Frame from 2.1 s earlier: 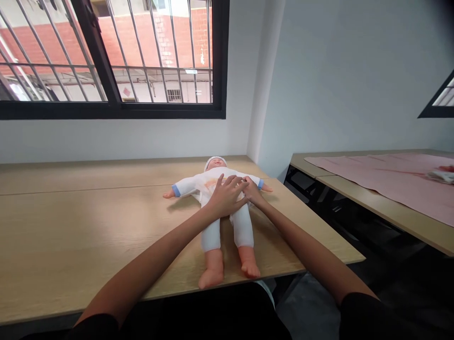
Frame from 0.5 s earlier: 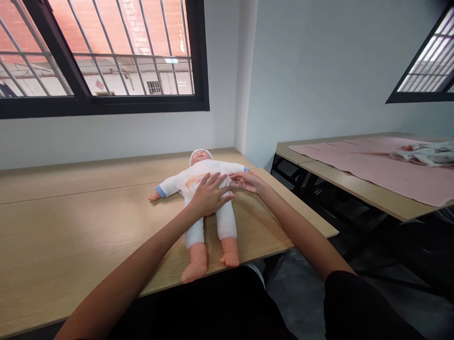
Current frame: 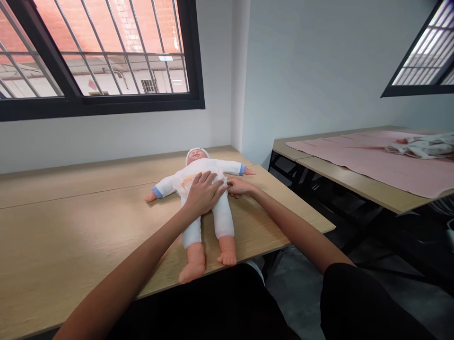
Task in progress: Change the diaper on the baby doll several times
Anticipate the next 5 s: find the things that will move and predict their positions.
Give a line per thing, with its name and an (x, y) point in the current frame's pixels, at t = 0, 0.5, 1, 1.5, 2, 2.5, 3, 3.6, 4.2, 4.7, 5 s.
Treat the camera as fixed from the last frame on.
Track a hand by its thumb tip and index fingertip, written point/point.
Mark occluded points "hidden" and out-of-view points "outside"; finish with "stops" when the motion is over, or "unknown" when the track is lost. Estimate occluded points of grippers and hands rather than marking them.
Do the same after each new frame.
left hand: (224, 188)/(224, 185) (224, 187)/(224, 185) (221, 185)/(221, 186) (206, 186)/(212, 183) (195, 188)/(203, 183) stops
right hand: (224, 194)/(226, 193) (221, 188)/(223, 188) (228, 185)/(229, 182) (221, 191)/(220, 180) (215, 186)/(216, 180) (212, 190)/(213, 190) (219, 180)/(217, 181) (216, 185)/(220, 181) (217, 184)/(223, 181) (215, 187)/(220, 181) (217, 186)/(219, 178)

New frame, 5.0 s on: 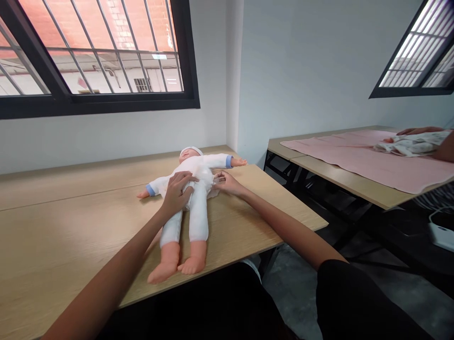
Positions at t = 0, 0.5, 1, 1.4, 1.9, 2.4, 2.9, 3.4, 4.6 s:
left hand: (189, 187)/(198, 183) (189, 187)/(192, 172) (189, 188)/(193, 177) (189, 188)/(194, 177) (190, 188)/(194, 177) (190, 188)/(194, 177) (190, 188)/(194, 177) (192, 186)/(203, 184) (218, 176)/(213, 184)
right hand: (212, 186)/(214, 178) (217, 180)/(219, 186) (208, 191)/(215, 186) (213, 194)/(213, 190) (212, 191)/(213, 194) (217, 187)/(220, 190) (218, 182)/(223, 185) (218, 168)/(225, 170) (219, 185)/(218, 182)

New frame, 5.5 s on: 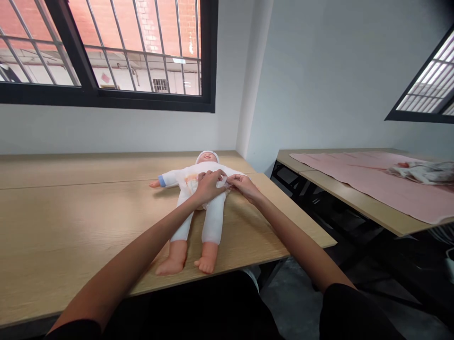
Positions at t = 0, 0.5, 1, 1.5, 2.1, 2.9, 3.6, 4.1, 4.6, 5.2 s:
left hand: (227, 187)/(226, 180) (220, 181)/(221, 179) (224, 177)/(226, 178) (226, 179)/(230, 177) (223, 179)/(223, 183) (220, 178)/(218, 180) (227, 178)/(232, 179) stops
right hand: (226, 178)/(228, 183) (231, 176)/(231, 171) (230, 177)/(231, 172) (231, 181)/(228, 172) (232, 180)/(229, 171) (235, 179)/(232, 172) (234, 180)/(233, 172) (233, 181)/(232, 173) (230, 183)/(231, 179) (232, 178)/(232, 176)

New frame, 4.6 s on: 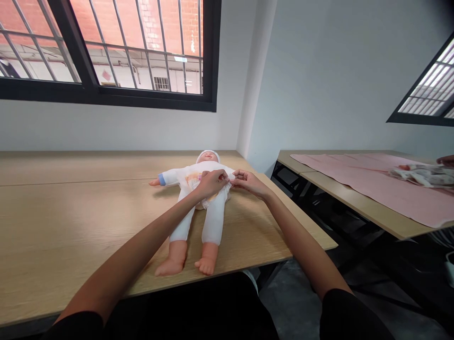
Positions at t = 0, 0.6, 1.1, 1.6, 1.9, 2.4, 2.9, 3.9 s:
left hand: (227, 179)/(225, 184) (226, 178)/(223, 184) (225, 178)/(222, 184) (226, 179)/(226, 180) (243, 202)/(232, 199) (241, 208)/(234, 197) (239, 207)/(233, 187) (237, 205)/(236, 188)

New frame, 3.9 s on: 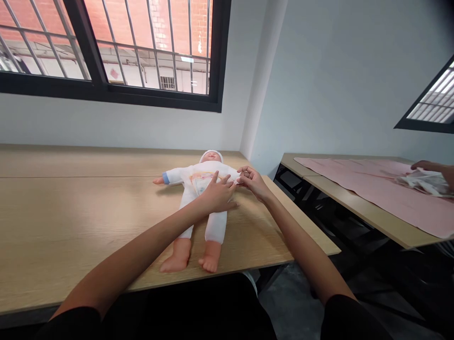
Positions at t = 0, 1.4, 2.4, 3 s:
white printed diaper: (206, 189) (207, 190) (206, 193) (216, 191)
left hand: (240, 205)/(239, 189) (237, 203)/(235, 196) (229, 186)/(225, 188) (194, 182)/(199, 180)
right hand: (238, 179)/(239, 174) (223, 181)/(228, 175) (230, 174)/(226, 174) (228, 199)/(218, 177)

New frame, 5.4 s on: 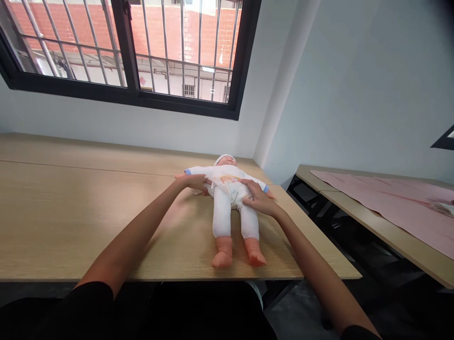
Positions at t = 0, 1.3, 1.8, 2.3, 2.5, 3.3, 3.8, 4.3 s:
left hand: (205, 195)/(206, 193) (208, 182)/(210, 175) (224, 180)/(221, 176) (219, 177)/(218, 178) (209, 173)/(205, 172) (204, 185)/(205, 181) (211, 183)/(206, 181) (209, 183)/(206, 182)
right hand: (244, 200)/(237, 182) (209, 177)/(207, 175) (225, 152)/(214, 164) unknown

